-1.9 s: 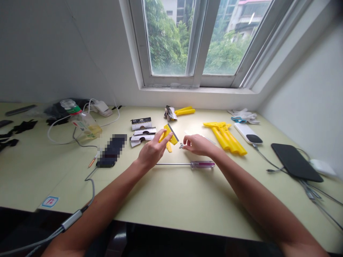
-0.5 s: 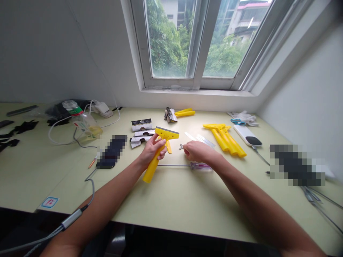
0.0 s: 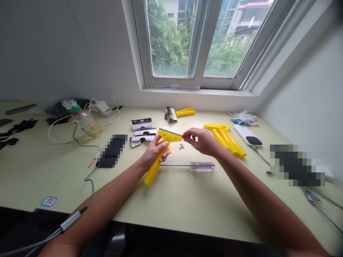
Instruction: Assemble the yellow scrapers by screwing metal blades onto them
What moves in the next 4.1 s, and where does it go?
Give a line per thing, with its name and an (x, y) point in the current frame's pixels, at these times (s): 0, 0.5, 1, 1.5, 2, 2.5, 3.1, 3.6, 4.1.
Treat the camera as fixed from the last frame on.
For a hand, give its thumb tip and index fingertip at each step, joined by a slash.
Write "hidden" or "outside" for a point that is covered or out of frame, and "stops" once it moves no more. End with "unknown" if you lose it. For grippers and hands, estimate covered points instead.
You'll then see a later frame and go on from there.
yellow scraper with metal blade: (160, 153) (161, 155) (161, 155) (161, 155) (154, 148) (155, 148) (158, 151) (161, 154) (161, 155)
small metal screw: (183, 137) (179, 141) (178, 140) (175, 148) (176, 155) (177, 161) (179, 157) (180, 138) (178, 142)
left hand: (170, 143)/(170, 134) (174, 147)/(174, 139) (173, 146)/(172, 139) (174, 146)/(173, 139) (163, 136)/(157, 132) (162, 137)/(157, 132) (167, 140)/(163, 134) (171, 144)/(171, 137) (175, 149)/(174, 139)
right hand: (185, 139)/(183, 140) (179, 142)/(179, 144) (182, 141)/(180, 143) (183, 144)/(180, 142) (174, 158)/(170, 158) (179, 156)/(174, 158) (185, 158)/(185, 162) (182, 140)/(180, 141) (179, 142)/(180, 142)

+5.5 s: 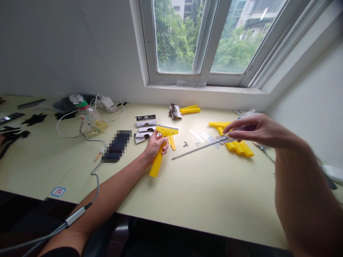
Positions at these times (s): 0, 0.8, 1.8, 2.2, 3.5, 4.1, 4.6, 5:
purple-handled screwdriver: (213, 143) (218, 127) (214, 132) (205, 124) (208, 126) stops
right hand: (229, 137)/(224, 134) (228, 129)/(225, 123) (214, 129)/(220, 114) (219, 119)/(219, 110) (221, 120)/(221, 110) (215, 126)/(217, 110) (216, 124)/(218, 111) (220, 119)/(220, 117)

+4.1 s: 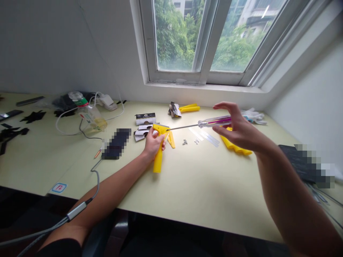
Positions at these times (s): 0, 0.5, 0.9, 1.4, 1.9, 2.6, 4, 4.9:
yellow scraper with metal blade: (160, 146) (159, 146) (160, 146) (160, 147) (159, 146) (167, 148) (168, 153) (171, 155)
purple-handled screwdriver: (205, 124) (203, 124) (204, 126) (205, 125) (214, 142) (194, 161) stops
small metal nut: hidden hidden hidden hidden hidden (198, 141) (183, 140) (184, 143)
left hand: (168, 136)/(160, 131) (167, 134)/(159, 130) (167, 134)/(160, 130) (168, 135)/(161, 131) (165, 132)/(157, 129) (172, 136)/(169, 128) (180, 140)/(178, 139) (181, 142)/(180, 142)
right hand: (213, 125)/(215, 109) (214, 122)/(216, 109) (218, 117)/(218, 115) (213, 126)/(214, 116) (233, 138)/(229, 134) (200, 141)/(202, 144) (186, 142)/(186, 143) (183, 145)/(181, 141)

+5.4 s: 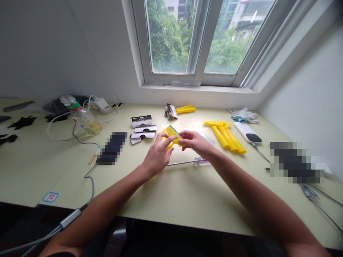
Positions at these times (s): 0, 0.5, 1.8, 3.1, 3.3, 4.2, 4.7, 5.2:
yellow scraper with metal blade: (167, 144) (163, 141) (169, 157) (168, 157) (169, 156) (166, 154) (157, 146) (160, 148)
purple-handled screwdriver: (191, 162) (191, 162) (191, 162) (191, 162) (191, 162) (191, 162) (197, 152) (202, 134)
small metal screw: hidden (182, 143) (179, 139) (177, 137) hidden hidden hidden hidden
left hand: (173, 148)/(178, 137) (167, 142)/(173, 136) (177, 145)/(176, 139) (175, 145)/(176, 138) (175, 146)/(176, 140) (175, 143)/(170, 138) (164, 135)/(158, 130) (168, 138)/(162, 134)
right hand: (178, 142)/(176, 138) (185, 142)/(183, 144) (181, 138)/(181, 141) (178, 137)/(178, 138) (178, 137)/(181, 130) (191, 141)/(191, 136) (207, 153)/(201, 152) (207, 138)/(201, 135)

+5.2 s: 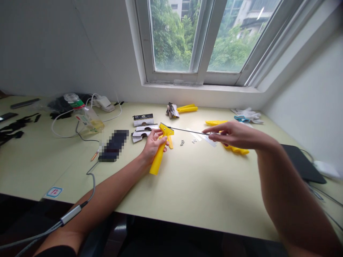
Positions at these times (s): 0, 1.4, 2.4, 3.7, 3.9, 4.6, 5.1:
purple-handled screwdriver: (204, 133) (208, 138) (202, 119) (204, 119) (202, 120) (205, 120) (205, 121)
right hand: (209, 138)/(203, 135) (216, 146)/(202, 136) (221, 114)/(220, 110) (221, 112)/(226, 106) (219, 116)/(223, 105) (220, 115)/(221, 104) (219, 118)/(221, 106)

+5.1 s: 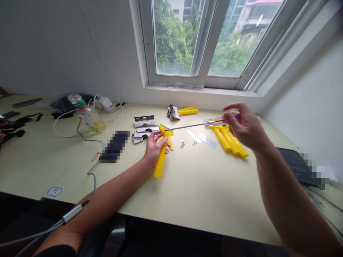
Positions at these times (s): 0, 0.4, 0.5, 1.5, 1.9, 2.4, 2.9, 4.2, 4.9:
yellow scraper with metal blade: (162, 151) (161, 150) (162, 150) (161, 150) (160, 147) (160, 145) (150, 134) (162, 120) (159, 116)
purple-handled screwdriver: (206, 124) (204, 125) (204, 124) (204, 124) (206, 120) (192, 155) (185, 159) stops
black and white cardboard sleeve: (144, 121) (144, 121) (144, 121) (144, 121) (144, 121) (144, 121) (144, 121) (172, 132) (177, 129)
left hand: (169, 138)/(163, 134) (169, 137)/(162, 134) (169, 137)/(162, 134) (169, 137)/(162, 134) (165, 134)/(159, 130) (162, 134)/(161, 128) (150, 124)/(144, 125) (161, 108)/(158, 111) (159, 106)/(154, 108)
right hand: (220, 121)/(221, 110) (218, 124)/(219, 114) (218, 125)/(219, 114) (217, 121)/(221, 111) (223, 120)/(227, 111) (208, 159)/(204, 153) (161, 127)/(161, 129) (172, 134)/(177, 130) (179, 126)/(185, 128)

